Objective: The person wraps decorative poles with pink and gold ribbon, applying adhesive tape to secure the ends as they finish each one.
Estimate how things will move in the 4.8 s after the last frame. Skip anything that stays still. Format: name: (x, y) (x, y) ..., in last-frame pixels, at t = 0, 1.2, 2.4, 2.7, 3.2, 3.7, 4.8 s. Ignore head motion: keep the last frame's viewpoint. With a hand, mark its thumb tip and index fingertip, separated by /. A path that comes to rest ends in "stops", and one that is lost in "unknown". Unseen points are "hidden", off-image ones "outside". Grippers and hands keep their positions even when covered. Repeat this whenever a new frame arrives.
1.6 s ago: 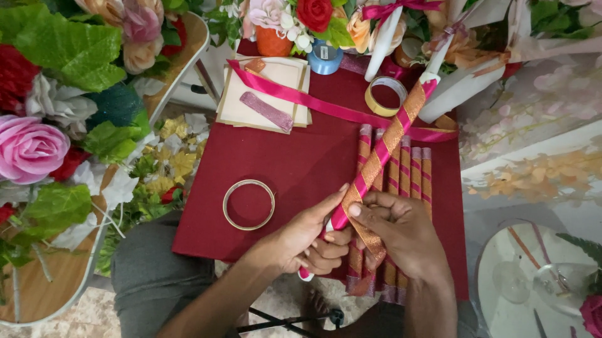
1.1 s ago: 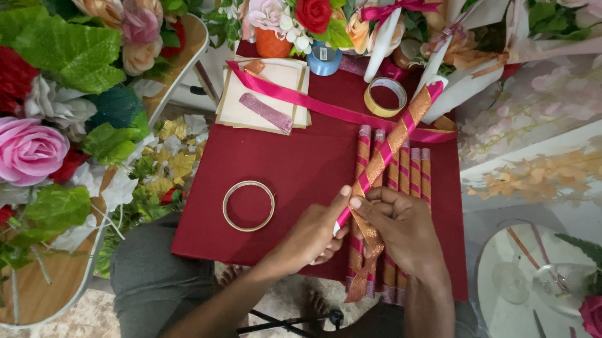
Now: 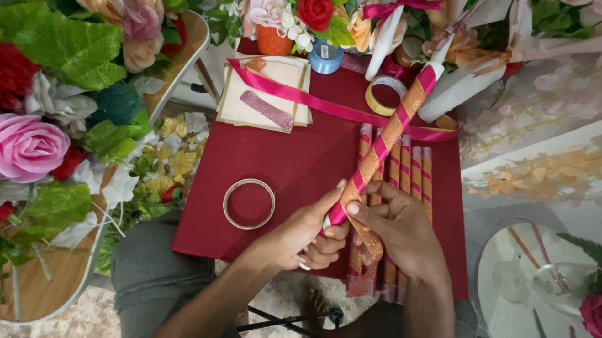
pole wrapped in pink and gold ribbon: (373, 162) (381, 160) (376, 158) (384, 155) (379, 156) (362, 150) (380, 151)
left hand: (341, 182)/(328, 232) (345, 191)/(333, 237) (342, 186)/(331, 236) (344, 189)/(342, 242) (345, 185)/(333, 234) (333, 175)/(326, 225) (342, 188)/(343, 236)
right hand: (350, 208)/(349, 199) (354, 203)/(352, 206) stops

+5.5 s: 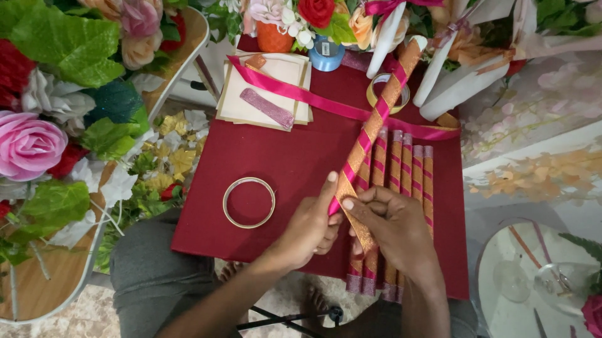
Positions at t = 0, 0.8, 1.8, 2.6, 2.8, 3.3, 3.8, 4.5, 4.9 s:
pole wrapped in pink and gold ribbon: (364, 144) (384, 146) (367, 144) (377, 139) (384, 139) (392, 133) (387, 135) (376, 133) (387, 138)
left hand: (333, 176)/(329, 222) (344, 183)/(331, 232) (335, 178)/(334, 224) (338, 175)/(326, 224) (341, 180)/(325, 228) (339, 184)/(349, 235) (341, 188)/(336, 232) (330, 168)/(331, 221) (338, 176)/(331, 232)
right hand: (348, 206)/(345, 207) (351, 214)/(344, 202) (349, 205)/(352, 205) (348, 211)/(350, 213) (348, 216)/(342, 204) (351, 209)/(348, 210) (347, 206)/(349, 204) (345, 209)/(348, 212) (350, 220)/(347, 218)

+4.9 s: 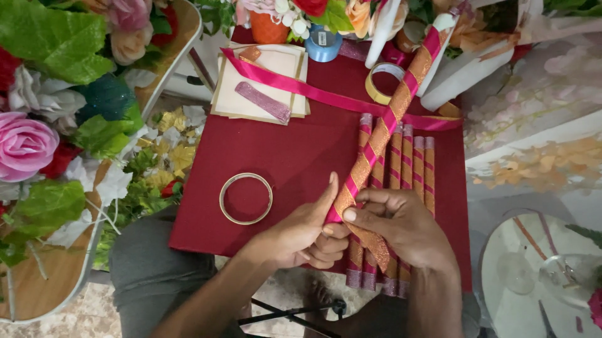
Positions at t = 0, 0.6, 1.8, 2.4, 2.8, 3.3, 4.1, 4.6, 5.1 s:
pole wrapped in pink and gold ribbon: (384, 130) (357, 136) (256, 118) (259, 141) (269, 152) (265, 155) (259, 163) (264, 166) (263, 172)
left hand: (334, 170)/(328, 228) (343, 225)/(337, 210) (329, 182)/(332, 176) (341, 196)/(344, 178) (334, 177)/(345, 181) (327, 168)/(330, 172) (322, 181)/(330, 179) (330, 178)/(335, 177) (346, 187)/(346, 182)
right hand: (347, 216)/(345, 213) (342, 228)/(337, 227) (371, 177)/(371, 183) (370, 176)/(376, 199) (367, 177)/(375, 188) (370, 186)/(374, 191) (362, 187)/(360, 183) (363, 189)/(363, 188) (356, 189)/(358, 190)

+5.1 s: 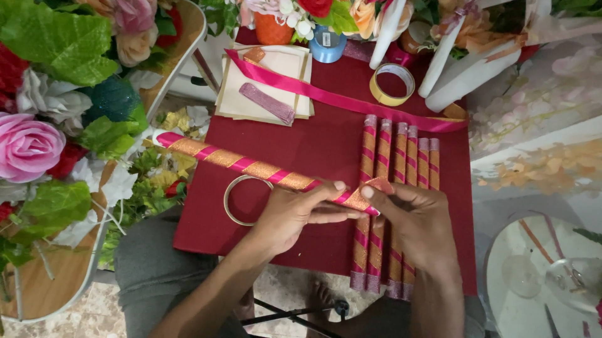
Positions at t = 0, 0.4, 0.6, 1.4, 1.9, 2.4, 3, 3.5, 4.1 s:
pole wrapped in pink and gold ribbon: (267, 173) (263, 174) (259, 176) (263, 177) (256, 182) (272, 175) (260, 175) (258, 176) (262, 160)
left hand: (351, 188)/(350, 184) (344, 194)/(345, 190) (346, 198)/(349, 189) (355, 212)/(351, 195) (355, 224)/(356, 197) (354, 201)/(353, 189) (354, 208)/(355, 196) (359, 204)/(357, 196) (343, 185)/(343, 199)
right hand: (361, 191)/(363, 192) (365, 194)/(364, 194) (362, 199)/(363, 197) (367, 195)/(366, 199) (367, 199)/(361, 204) (371, 195)/(367, 199) (366, 202)/(363, 198) (364, 202)/(365, 202) (365, 203)/(365, 191)

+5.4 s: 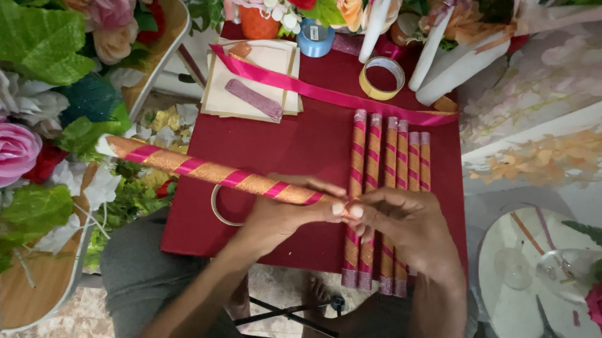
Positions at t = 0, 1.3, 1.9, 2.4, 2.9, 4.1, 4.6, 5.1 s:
pole wrapped in pink and gold ribbon: (230, 177) (244, 188) (248, 190) (283, 219) (288, 225) (246, 215) stops
left hand: (345, 216)/(346, 194) (344, 208)/(342, 199) (346, 207)/(341, 199) (362, 243)/(358, 232) (373, 252)/(372, 242) (375, 258)/(369, 242) (377, 256)/(369, 241) (372, 264)/(370, 246)
right hand: (355, 216)/(351, 209) (359, 224)/(352, 204) outside outside outside (401, 287)/(398, 276) (397, 280)/(398, 272) (395, 282)/(409, 263)

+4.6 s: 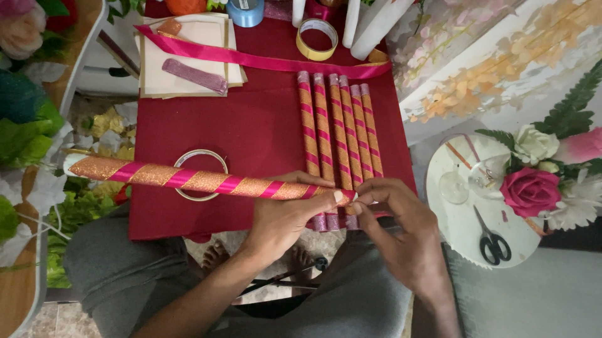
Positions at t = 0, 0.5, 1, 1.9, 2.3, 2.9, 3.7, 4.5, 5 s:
pole wrapped in pink and gold ribbon: (212, 182) (215, 185) (221, 181) (227, 182) (260, 182) (229, 242) (134, 180) (178, 199) (174, 202)
pink glitter strip: (195, 75) (195, 75) (195, 75) (195, 75) (195, 75) (195, 75) (195, 75) (193, 69) (192, 52)
left hand: (338, 196)/(330, 186) (335, 203)/(331, 189) (346, 209)/(340, 190) (334, 201)/(329, 191) (362, 260)/(364, 258) (309, 222)/(295, 239) (119, 100)/(142, 108) (163, 109)/(195, 122) (153, 103)/(191, 117)
right hand: (357, 210)/(357, 203) (357, 213)/(365, 194) (368, 199)/(348, 190) (348, 213)/(338, 194) (361, 200)/(355, 185) (329, 216)/(319, 204) (193, 75)/(196, 60) (195, 64)/(200, 62) (199, 58)/(193, 49)

